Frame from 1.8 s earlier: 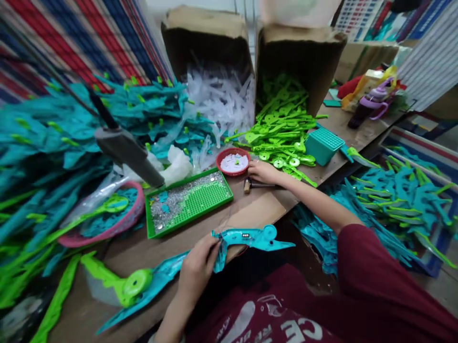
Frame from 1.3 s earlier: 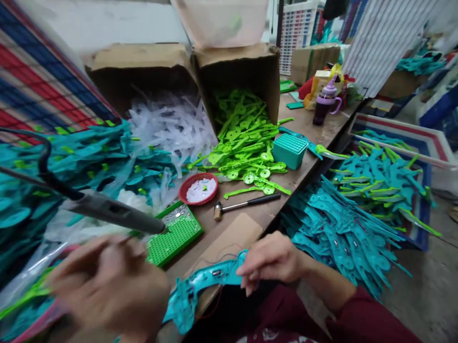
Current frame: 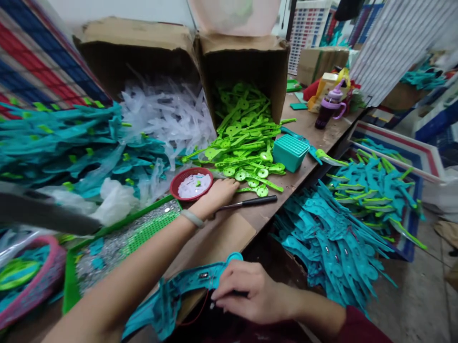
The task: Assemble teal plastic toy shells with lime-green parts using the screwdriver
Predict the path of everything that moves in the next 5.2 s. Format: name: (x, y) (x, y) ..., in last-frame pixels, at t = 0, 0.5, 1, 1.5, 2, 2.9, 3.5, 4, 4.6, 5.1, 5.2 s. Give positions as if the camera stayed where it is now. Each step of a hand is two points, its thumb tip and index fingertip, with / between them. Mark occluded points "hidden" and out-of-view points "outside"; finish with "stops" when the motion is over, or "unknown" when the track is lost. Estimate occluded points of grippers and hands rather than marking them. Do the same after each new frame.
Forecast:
long teal plastic toy shell: (163, 305) (127, 329) stops
lime-green arm half with round hub: hidden (241, 214) (98, 319) (150, 337) outside outside outside (131, 306) (130, 312) (162, 307) (161, 311)
left hand: (230, 188)/(235, 188) (216, 185)/(222, 186) (147, 287)/(161, 261) outside/(180, 338) outside (192, 342)/outside (193, 333)/outside (142, 312)/(163, 289) (120, 327)/(148, 311) (172, 325)/outside (174, 329)/outside
right hand: (216, 311)/(212, 307) (248, 201)/(246, 202) (194, 249)/(193, 248) (153, 336)/(163, 337) (164, 337)/outside (175, 337)/outside outside (172, 282)/(184, 277) (156, 325)/(184, 309) (173, 323)/(185, 306) (171, 319)/(189, 298)

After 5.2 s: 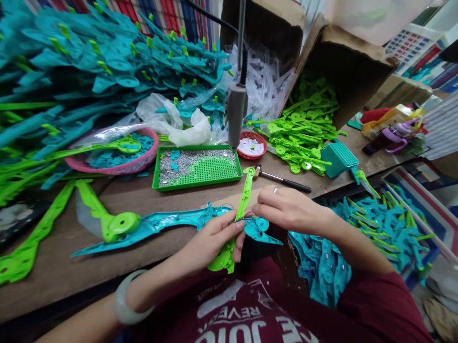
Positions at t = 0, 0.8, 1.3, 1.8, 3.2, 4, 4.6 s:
lime-green arm half with round hub: (241, 210) (244, 212) (246, 211) (251, 214) (245, 202) (248, 202) (251, 201)
left hand: (250, 223)/(242, 240) (246, 213)/(248, 228) (246, 216)/(254, 228) (254, 220)/(257, 232) (247, 207)/(243, 224) (249, 210)/(250, 221) (251, 206)/(248, 224)
right hand: (256, 215)/(257, 213) (256, 196)/(254, 201) (258, 195)/(255, 200) (262, 196)/(261, 200) (255, 197)/(253, 199) (256, 201)/(252, 204) (255, 200)/(250, 202)

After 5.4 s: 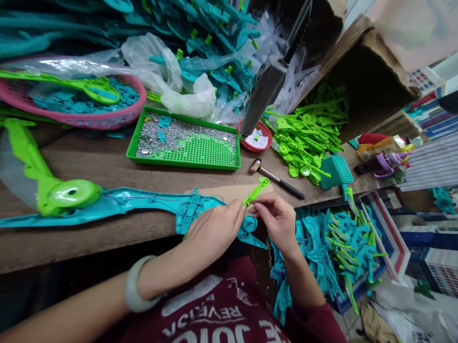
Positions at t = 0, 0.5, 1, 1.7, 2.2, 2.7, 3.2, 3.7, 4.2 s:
long teal plastic toy shell: (157, 201) (157, 201) (157, 201) (157, 201) (157, 201) (157, 201) (133, 202) (124, 205) (134, 202)
lime-green arm half with round hub: (249, 200) (251, 204) (252, 207) (255, 211) (264, 210) (265, 208) (265, 206) (252, 195) (252, 193)
left hand: (240, 211)/(235, 218) (241, 215)/(236, 221) (244, 217)/(238, 223) (248, 224)/(244, 229) (256, 217)/(252, 219) (276, 217)/(272, 191) (222, 218)/(226, 216) (224, 215)/(225, 215) (223, 216)/(231, 213)
right hand: (256, 205)/(254, 205) (257, 207)/(252, 206) (257, 209)/(250, 208) (261, 212)/(257, 212) (266, 210)/(263, 203) unknown

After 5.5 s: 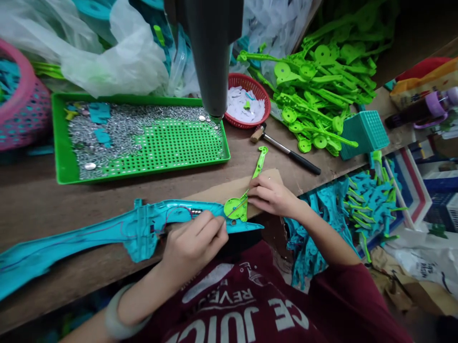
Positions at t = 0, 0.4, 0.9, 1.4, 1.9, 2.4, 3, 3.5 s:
long teal plastic toy shell: (107, 232) (110, 230) (105, 232) (106, 231) (105, 231) (101, 236) (97, 243) (100, 242)
left hand: (223, 221)/(222, 228) (228, 229)/(226, 236) (220, 214)/(216, 220) (216, 209)/(214, 215) (209, 216)/(211, 220) unknown
right hand: (249, 201)/(247, 200) (243, 197)/(249, 201) (243, 195)/(242, 197) (236, 211)/(239, 209) (226, 216)/(227, 217) (223, 218)/(230, 221) (225, 222)/(214, 214) (225, 223)/(212, 213)

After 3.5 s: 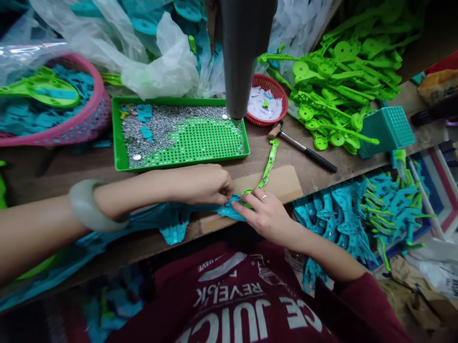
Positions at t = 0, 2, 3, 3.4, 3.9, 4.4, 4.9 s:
lime-green arm half with round hub: (264, 179) (263, 179) (267, 164) (266, 164) (268, 165) (265, 179) (263, 179)
translucent plastic blade: hidden hidden (314, 150) (312, 171) (277, 154) (294, 154) (294, 176)
left hand: (223, 198)/(222, 205) (229, 222)/(238, 209) (269, 180)/(263, 176) (266, 180)/(265, 173) (267, 182)/(264, 175) (259, 205)/(263, 181) (261, 217)/(253, 197)
right hand: (243, 212)/(232, 203) outside (303, 152)/(295, 155) (275, 180)/(266, 167) (281, 158)/(273, 157) (293, 162)/(293, 165) (289, 174)/(286, 176)

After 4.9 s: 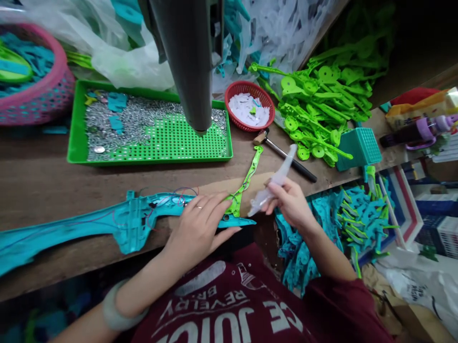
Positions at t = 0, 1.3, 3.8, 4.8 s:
long teal plastic toy shell: (102, 221) (104, 217) (109, 204) (86, 225)
translucent plastic blade: (274, 184) (247, 178) (256, 181) (256, 181)
lime-green arm cover with round hub: hidden hidden (406, 72) (232, 170)
small black-handled hammer: (285, 156) (285, 156) (285, 156) (316, 114)
left hand: (238, 225)/(232, 204) (234, 224)/(226, 215) (241, 225)/(249, 197) (219, 205)/(224, 194)
right hand: (269, 182)/(267, 184) (249, 183)/(252, 189) (400, 50)/(382, 60) (321, 125)/(319, 111)

